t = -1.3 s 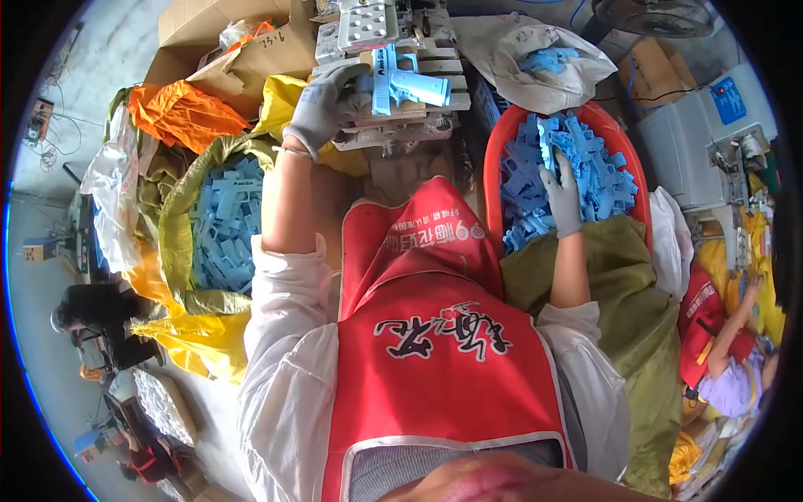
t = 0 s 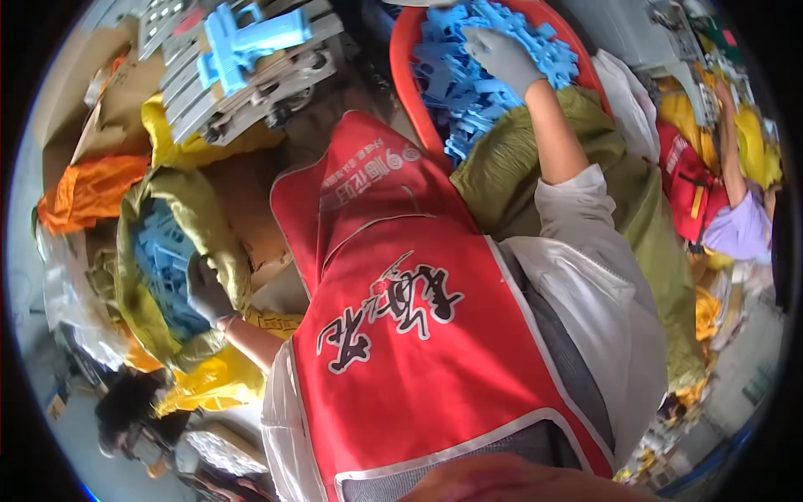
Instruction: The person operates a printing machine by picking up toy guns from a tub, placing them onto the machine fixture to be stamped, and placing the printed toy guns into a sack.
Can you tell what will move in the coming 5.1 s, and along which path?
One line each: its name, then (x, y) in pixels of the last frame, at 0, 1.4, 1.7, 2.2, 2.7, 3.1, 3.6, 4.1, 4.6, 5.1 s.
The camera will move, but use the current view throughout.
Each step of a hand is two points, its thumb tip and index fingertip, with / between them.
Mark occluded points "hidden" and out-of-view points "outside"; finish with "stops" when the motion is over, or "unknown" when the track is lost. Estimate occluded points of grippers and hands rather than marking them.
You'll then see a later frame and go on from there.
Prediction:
light blue toy gun: (247, 41) (247, 41) (247, 41) (245, 38) (152, 240) hidden hidden hidden hidden hidden
light blue toy gun: hidden (452, 74) (447, 64) (420, 14) (241, 39) (249, 43) (249, 43) (249, 43) (249, 43) (242, 38)
light blue toy gun: hidden hidden hidden hidden hidden hidden (459, 67) (333, 164) (343, 159) (401, 37)
left hand: (202, 259)/(197, 253) (213, 220)/(204, 206) (194, 168)/(183, 150) (218, 79)/(207, 60) (166, 268)/(155, 265) (175, 290)/(166, 293) (193, 236)/(185, 226) (296, 178)/(298, 150) (229, 164)/(233, 143) (216, 80)/(201, 59)
right hand: (463, 47)/(458, 31) (461, 78)/(453, 74) (463, 70)/(453, 65) (436, 45)/(430, 19) (283, 38)/(247, 28) (405, 24)/(394, 12) (466, 77)/(463, 68) (370, 166)/(358, 134) (383, 192)/(359, 140) (430, 77)/(420, 46)

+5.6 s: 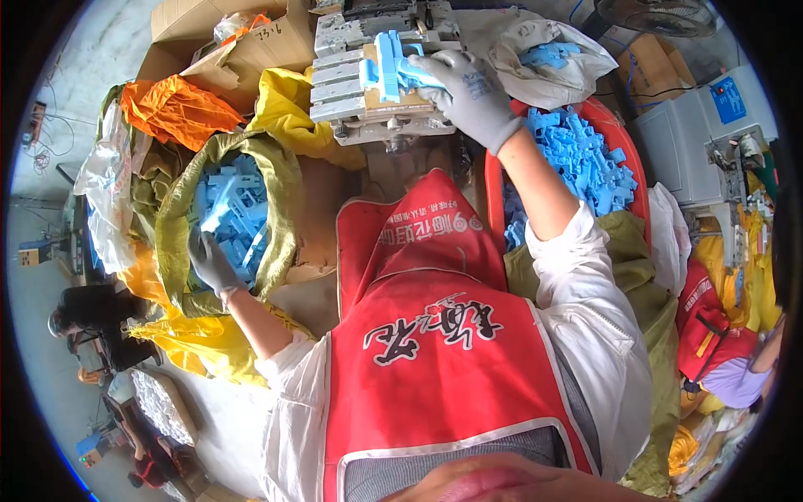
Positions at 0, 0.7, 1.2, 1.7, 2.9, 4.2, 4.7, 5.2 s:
light blue toy gun: hidden hidden (541, 179) (544, 129) (394, 73) (402, 76) stops
light blue toy gun: hidden hidden hidden hidden hidden (521, 204) (550, 168) (553, 147)
left hand: (204, 228)/(197, 222) (258, 196)/(257, 188) (273, 190)/(272, 180) (328, 110)/(322, 93) (231, 230)/(222, 224) (280, 175)/(277, 163) (316, 111)/(315, 97) (365, 86)/(360, 63)
right hand: (430, 87)/(418, 60) (531, 213)/(533, 201) (552, 195)/(550, 185) (557, 157)/(545, 141) (433, 89)/(414, 64) (523, 208)/(524, 206) (570, 175)/(549, 169) (562, 161)/(551, 145)

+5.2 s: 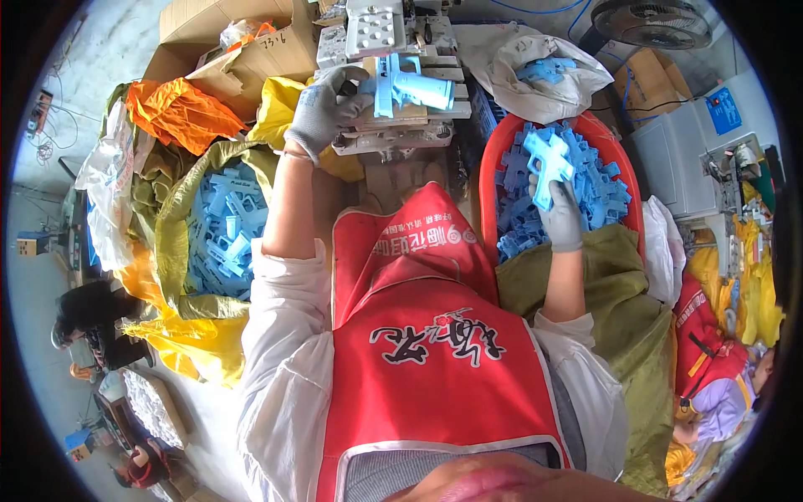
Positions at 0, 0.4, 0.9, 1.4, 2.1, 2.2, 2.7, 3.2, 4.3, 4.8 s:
light blue toy gun: (401, 87) (240, 155) hidden hidden hidden hidden hidden hidden hidden hidden
light blue toy gun: (548, 163) (421, 80) (403, 88) (403, 88) (403, 88) (403, 88) (403, 88) (385, 79) hidden hidden
light blue toy gun: hidden hidden hidden hidden hidden hidden (560, 218) (534, 114) (403, 89) (403, 89)
left hand: (367, 99)/(363, 77) (225, 188)/(212, 178) (229, 201)/(225, 190) (267, 188)/(266, 178) (294, 185)/(294, 173) (294, 182)/(293, 170) (321, 125)/(322, 111) (340, 104)/(338, 86) (244, 204)/(244, 194) (266, 195)/(268, 185)
right hand: (556, 177)/(546, 162) (438, 104)/(431, 69) (485, 102)/(482, 77) (548, 210)/(546, 203) (568, 207)/(574, 197) (575, 206)/(580, 199) (574, 218)/(572, 209) (571, 143)/(566, 119) (544, 164)/(543, 164) (537, 225)/(552, 213)

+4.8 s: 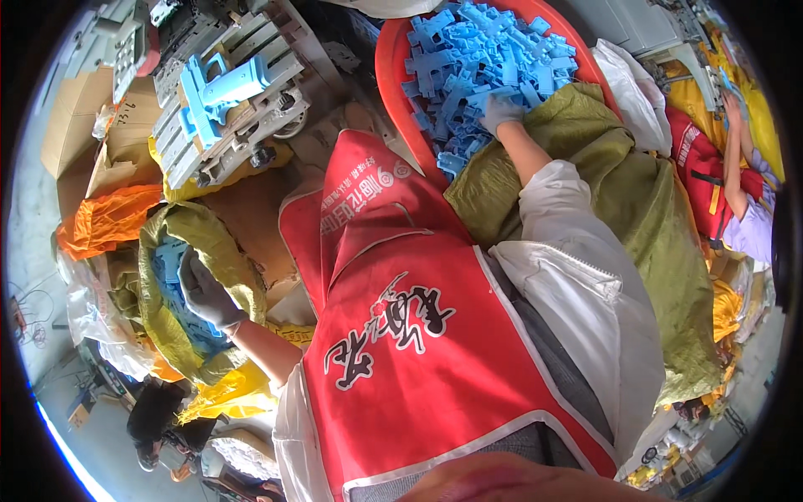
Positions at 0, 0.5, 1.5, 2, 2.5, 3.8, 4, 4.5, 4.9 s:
light blue toy gun: (218, 93) (218, 93) (187, 79) hidden hidden hidden hidden hidden hidden
light blue toy gun: hidden (455, 61) (297, 7) (222, 92) stops
left hand: (191, 261)/(189, 250) (188, 237)/(184, 227) (174, 123)/(164, 120) (173, 337)/(172, 330) (184, 275)/(182, 264) (204, 258)/(203, 246) (206, 261)/(203, 248) (190, 229)/(184, 217) (204, 127)/(189, 106)
right hand: (480, 117)/(492, 97) (470, 74)/(462, 68) (338, 33)/(323, 12) (262, 86)/(230, 73) (453, 67)/(455, 62) (455, 102)/(441, 91) (463, 109)/(454, 95) (483, 120)/(472, 101) (484, 74)/(480, 51)

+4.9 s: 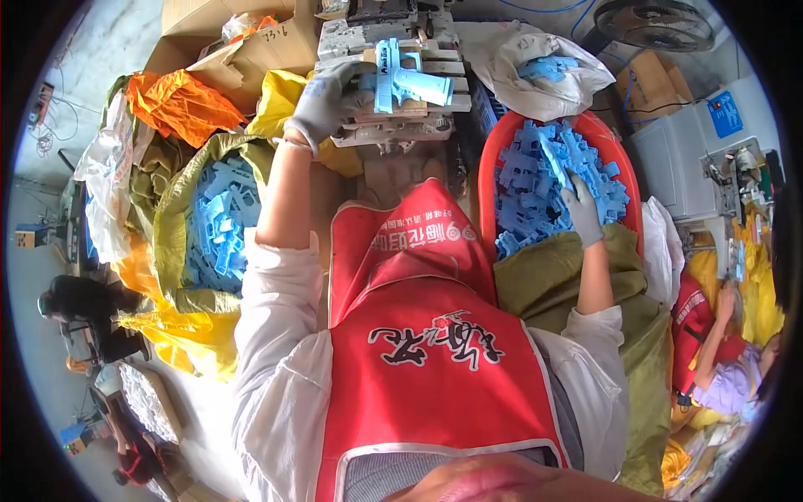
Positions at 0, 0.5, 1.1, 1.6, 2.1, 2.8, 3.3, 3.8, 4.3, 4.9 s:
light blue toy gun: (405, 80) (260, 134) hidden hidden hidden hidden hidden hidden hidden hidden
light blue toy gun: (555, 163) (410, 75) (405, 81) (405, 81) (405, 81) (405, 81) (355, 73) hidden hidden hidden
light blue toy gun: hidden hidden hidden hidden hidden (546, 166) (468, 68) (406, 81) stops
left hand: (367, 93)/(367, 70) (245, 168)/(236, 155) (217, 216)/(214, 210) (250, 197)/(249, 189) (260, 198)/(261, 189) (318, 116)/(320, 98) (322, 100)/(317, 83) (202, 238)/(193, 237) (225, 215)/(221, 208) (258, 185)/(257, 176)
right hand: (562, 190)/(567, 172) (445, 98)/(434, 68) (534, 179)/(533, 171) (530, 219)/(530, 205) (539, 193)/(533, 185) (547, 186)/(556, 172) (499, 100)/(503, 71) (445, 101)/(425, 74) (527, 199)/(526, 192) (553, 196)/(557, 183)

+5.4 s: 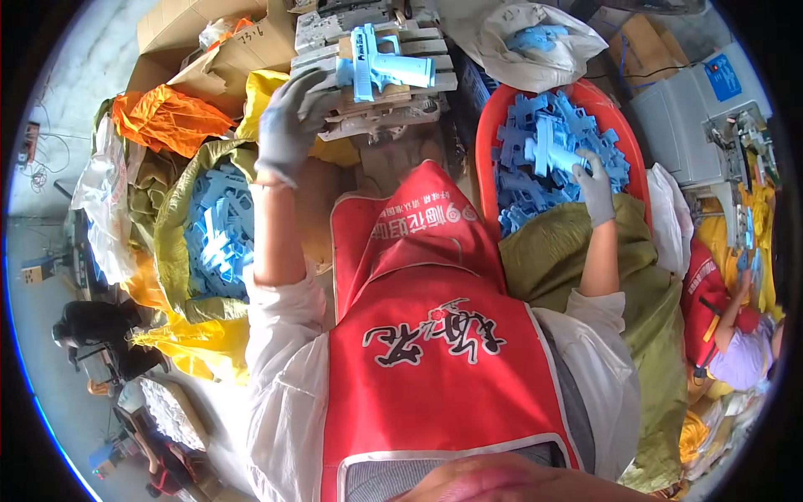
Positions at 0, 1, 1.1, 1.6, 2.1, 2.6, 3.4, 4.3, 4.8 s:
light blue toy gun: (553, 151) (384, 64) (385, 67) (385, 67) (385, 67) (385, 67) (226, 149) hidden hidden
light blue toy gun: hidden hidden hidden hidden (532, 155) (561, 138) (383, 62) (378, 69) (378, 69)
left hand: (326, 97)/(320, 75) (223, 207)/(217, 199) (231, 198)/(225, 189) (245, 199)/(245, 193) (275, 182)/(274, 174) (297, 120)/(295, 106) (223, 184)/(214, 172) (230, 207)/(228, 199) (266, 135)/(264, 122)
right hand: (573, 168)/(575, 154) (414, 79)/(408, 58) (423, 85)/(420, 59) (554, 155)/(568, 149) (546, 173)/(552, 159) (578, 145)/(584, 129) (415, 71)/(416, 55) (536, 174)/(546, 166) (512, 172)/(511, 171)

